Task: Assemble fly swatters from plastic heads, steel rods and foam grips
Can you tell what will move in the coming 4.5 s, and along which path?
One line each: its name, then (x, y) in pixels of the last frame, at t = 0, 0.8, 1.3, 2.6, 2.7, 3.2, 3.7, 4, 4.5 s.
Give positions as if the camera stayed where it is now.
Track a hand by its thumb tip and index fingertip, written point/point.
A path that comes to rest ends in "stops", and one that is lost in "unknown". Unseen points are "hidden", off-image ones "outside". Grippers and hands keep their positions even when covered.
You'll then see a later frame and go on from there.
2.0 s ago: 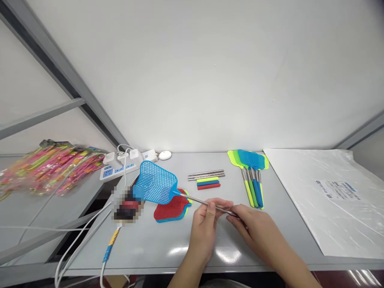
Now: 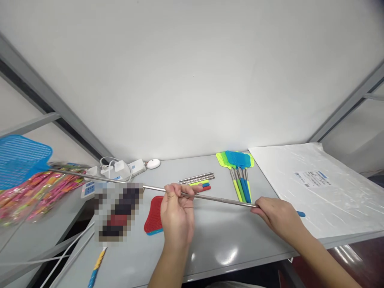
blue fly swatter: (99, 178) (158, 160) (159, 161) (189, 186) (193, 190) (200, 193) (212, 183) (217, 176) (237, 166)
left hand: (171, 186)/(184, 196) (184, 165)/(191, 174) (215, 180)/(226, 189) (173, 177)/(186, 175) (183, 181)/(195, 179) (198, 187)/(216, 189) (211, 172)/(224, 181) (219, 167)/(228, 174) (238, 168)/(245, 178)
right hand: (251, 208)/(261, 213) (268, 210)/(277, 218) (247, 209)/(253, 216) (237, 220)/(245, 229) (235, 219)/(242, 228) (214, 207)/(222, 220) (220, 199)/(223, 214) (225, 191)/(225, 205) (241, 182)/(238, 190)

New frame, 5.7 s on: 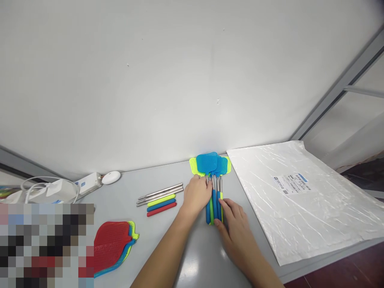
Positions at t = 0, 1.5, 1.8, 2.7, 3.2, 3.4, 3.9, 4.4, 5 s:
telescopic steel rod: (160, 190) (160, 190) (160, 190) (160, 190) (160, 190) (155, 198) (159, 175) (133, 258) (137, 256)
red foam grip: (162, 209) (162, 209) (162, 209) (162, 209) (151, 229) (155, 235) (146, 258) (143, 270) (151, 262)
left hand: (210, 180)/(208, 186) (205, 233)/(210, 215) (206, 228)/(211, 208) (204, 234)/(208, 213) (160, 248)/(164, 226) (157, 248)/(160, 228) (151, 263)/(152, 246) (153, 261)/(153, 260) (159, 258)/(160, 260)
right hand: (219, 219)/(218, 200) (215, 228)/(213, 204) (215, 226)/(212, 204) (214, 230)/(212, 209) (158, 206)/(157, 201) (154, 197)/(155, 196) (152, 187)/(155, 181) (117, 264)/(115, 258) (127, 267)/(114, 272)

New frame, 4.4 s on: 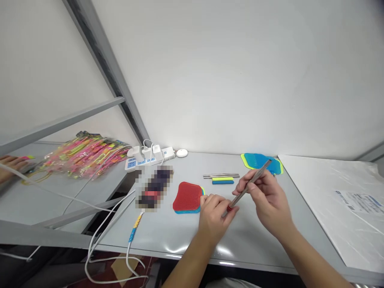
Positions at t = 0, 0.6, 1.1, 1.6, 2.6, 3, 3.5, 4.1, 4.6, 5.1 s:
red plastic swatter head: (188, 197) (188, 197) (188, 197) (188, 197) (188, 197) (190, 197) (188, 197) (193, 189) (205, 204) (218, 175)
telescopic steel rod: (247, 188) (238, 193) (238, 197) (235, 199) (231, 202) (215, 201) (212, 202) (222, 195) (238, 199) (248, 180)
red foam grip: (230, 208) (232, 207) (235, 209) hidden hidden hidden hidden (238, 194) (271, 194) (304, 193)
left hand: (236, 206)/(232, 207) (237, 207)/(233, 210) (238, 212)/(236, 213) (234, 216)/(237, 213) (220, 216)/(218, 218) (195, 208)/(190, 190) (193, 206)/(189, 190) (179, 186)/(171, 181) (209, 202)/(211, 197) (227, 173)/(227, 175)
right hand: (250, 182)/(246, 180) (237, 194)/(233, 193) (241, 177)/(239, 193) (231, 189)/(232, 205) (231, 209)/(225, 199) (221, 207)/(217, 198) (222, 205)/(211, 199) (237, 195)/(224, 191) (259, 199)/(244, 196) (268, 186)/(260, 182)

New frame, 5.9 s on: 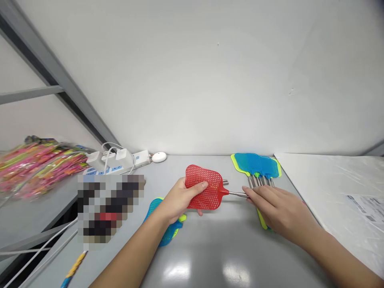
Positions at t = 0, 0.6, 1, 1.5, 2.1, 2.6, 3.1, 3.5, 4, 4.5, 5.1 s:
red plastic swatter head: (204, 188) (205, 191) (207, 193) (198, 177) (193, 172) (200, 167) (179, 163) (140, 153) (149, 173) (155, 178) (128, 222)
telescopic steel rod: (239, 194) (240, 206) (239, 212) (234, 191) (232, 195) (231, 204) (224, 192) (209, 184) (213, 191) (217, 196) (209, 218)
red foam grip: hidden hidden hidden (253, 199) (248, 204) (248, 225) (244, 204) (247, 204) (270, 212) (301, 224) (308, 214)
left hand: (209, 182)/(213, 184) (216, 194)/(219, 194) (216, 197)/(220, 196) (194, 170)/(194, 167) (215, 183)/(225, 184) (223, 190)/(231, 193) (208, 177)/(214, 179) (170, 160)/(178, 163) (222, 189)/(229, 200) (245, 195)/(238, 212) (236, 210)/(230, 231)
right hand: (257, 199)/(246, 191) (250, 210)/(248, 220) (245, 212)/(243, 227) (246, 200)/(243, 202) (243, 204)/(239, 203) (241, 212)/(243, 236) (240, 207)/(246, 217) (246, 206)/(254, 216) (245, 206)/(245, 202) (246, 207)/(245, 206) (241, 219)/(247, 221)

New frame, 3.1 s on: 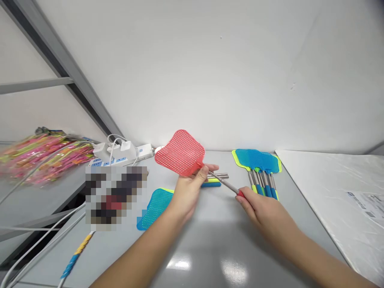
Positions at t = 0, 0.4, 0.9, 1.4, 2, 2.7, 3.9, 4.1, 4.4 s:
red plastic swatter head: (181, 154) (144, 141) (152, 161) (157, 166) (131, 205) (104, 157) (68, 148) (74, 135) (69, 135)
telescopic steel rod: (224, 182) (209, 173) (212, 181) (217, 185) (208, 205) (199, 175) (180, 176) (176, 172) (171, 170)
red foam grip: (242, 194) (245, 194) (267, 201) (297, 211) (304, 203) (313, 193) hidden hidden hidden
left hand: (208, 166)/(214, 169) (172, 148)/(179, 152) (221, 178)/(228, 189) (244, 184)/(236, 200) (234, 196)/(228, 217) (185, 158)/(180, 181) (190, 166)/(181, 186) (182, 160)/(172, 181) (184, 161)/(181, 182)
right hand: (239, 197)/(244, 207) (244, 195)/(252, 205) (244, 196)/(244, 193) (244, 196)/(244, 196) (239, 208)/(245, 210) (256, 186)/(266, 194) (282, 195)/(295, 201) (304, 200)/(315, 207) (288, 198)/(296, 202)

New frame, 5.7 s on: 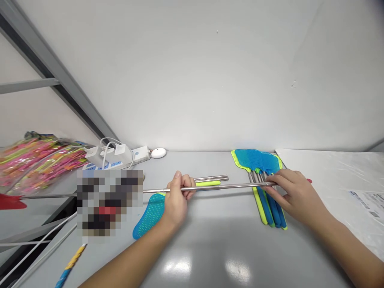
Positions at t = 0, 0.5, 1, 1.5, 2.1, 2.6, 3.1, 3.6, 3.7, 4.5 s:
red plastic swatter head: (8, 202) (26, 172) (67, 182) (66, 171) (103, 165) (89, 165) (88, 166) (87, 184) (80, 179) (117, 175)
telescopic steel rod: (150, 191) (156, 187) (167, 203) (174, 186) (199, 175) (197, 173) (197, 175) (189, 189) (188, 186) (213, 180)
red foam grip: (308, 182) (325, 200) (307, 223) (309, 202) (295, 189) (286, 182) (289, 185) (273, 195) (273, 194) (290, 185)
left hand: (179, 172)/(184, 195) (185, 170)/(187, 196) (218, 193)/(217, 220) (198, 173)/(193, 197) (172, 158)/(173, 178) (175, 159)/(174, 178) (175, 162)/(174, 178) (196, 174)/(197, 196) (196, 173)/(197, 196) (141, 164)/(160, 166)
right hand: (267, 187)/(267, 184) (267, 195)/(274, 198) (247, 213)/(254, 222) (255, 199)/(258, 200) (270, 187)/(271, 186) (276, 184)/(277, 182) (277, 186)/(284, 187) (262, 197)/(273, 200) (263, 197)/(272, 199) (276, 188)/(284, 192)

